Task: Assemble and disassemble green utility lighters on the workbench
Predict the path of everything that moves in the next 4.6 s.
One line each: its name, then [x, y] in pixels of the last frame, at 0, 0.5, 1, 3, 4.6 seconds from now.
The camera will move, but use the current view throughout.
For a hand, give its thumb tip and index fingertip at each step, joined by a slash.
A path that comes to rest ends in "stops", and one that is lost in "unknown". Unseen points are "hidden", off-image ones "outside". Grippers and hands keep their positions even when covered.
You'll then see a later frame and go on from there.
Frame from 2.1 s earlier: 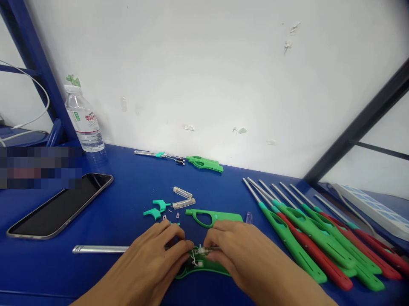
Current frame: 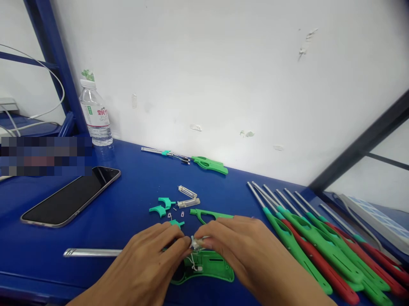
clear lighter fuel tank: hidden [204, 238] hidden [202, 226] [202, 226]
metal lighter nozzle with wires: [116, 253] [115, 253] [141, 254] [137, 245] hidden
green lighter base shell: [201, 266] [200, 266] [193, 265] stops
left hand: [172, 244]/[188, 260] [173, 241]/[188, 257] [162, 216]/[160, 221] [129, 271]/[165, 248] unknown

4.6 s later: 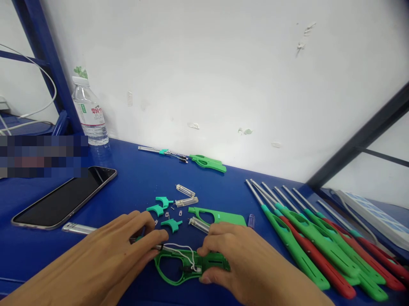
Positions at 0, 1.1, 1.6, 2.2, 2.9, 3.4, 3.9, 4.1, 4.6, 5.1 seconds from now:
metal lighter nozzle with wires: hidden [137, 240] [137, 241] [136, 239] [136, 238] [137, 240] [141, 240] [141, 240] [104, 225] [105, 228]
right hand: [209, 274]/[197, 266] [203, 277]/[197, 267] [206, 277]/[198, 271] [199, 285]/[197, 270] [199, 286]/[197, 270] [204, 279]/[197, 269] stops

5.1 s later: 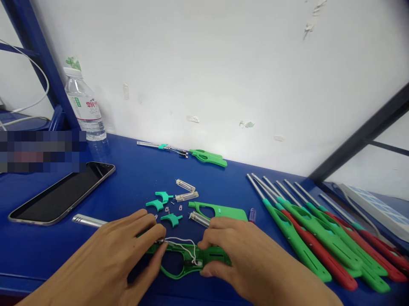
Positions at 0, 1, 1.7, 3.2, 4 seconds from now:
metal lighter nozzle with wires: [101, 224] [159, 155] [152, 148] [149, 138] [149, 138]
green lighter base shell: [191, 260] [190, 258] [189, 255] [242, 198] [215, 157]
left hand: [156, 239]/[161, 250] [173, 159]/[167, 164] [178, 155]/[177, 148] [198, 180]/[212, 172] [193, 166]/[194, 155]
right hand: [205, 271]/[197, 263] [200, 278]/[195, 258] [201, 281]/[193, 251] [246, 202]/[242, 198] [235, 211]/[228, 198]

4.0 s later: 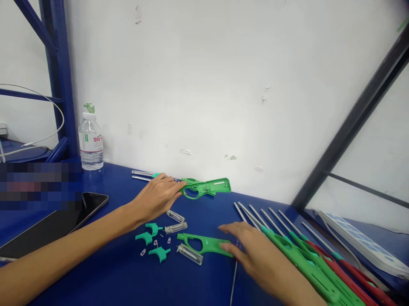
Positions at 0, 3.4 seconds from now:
green lighter cover shell: [207, 245] [208, 206]
right hand: [223, 243]/[217, 229] [215, 213]/[215, 204]

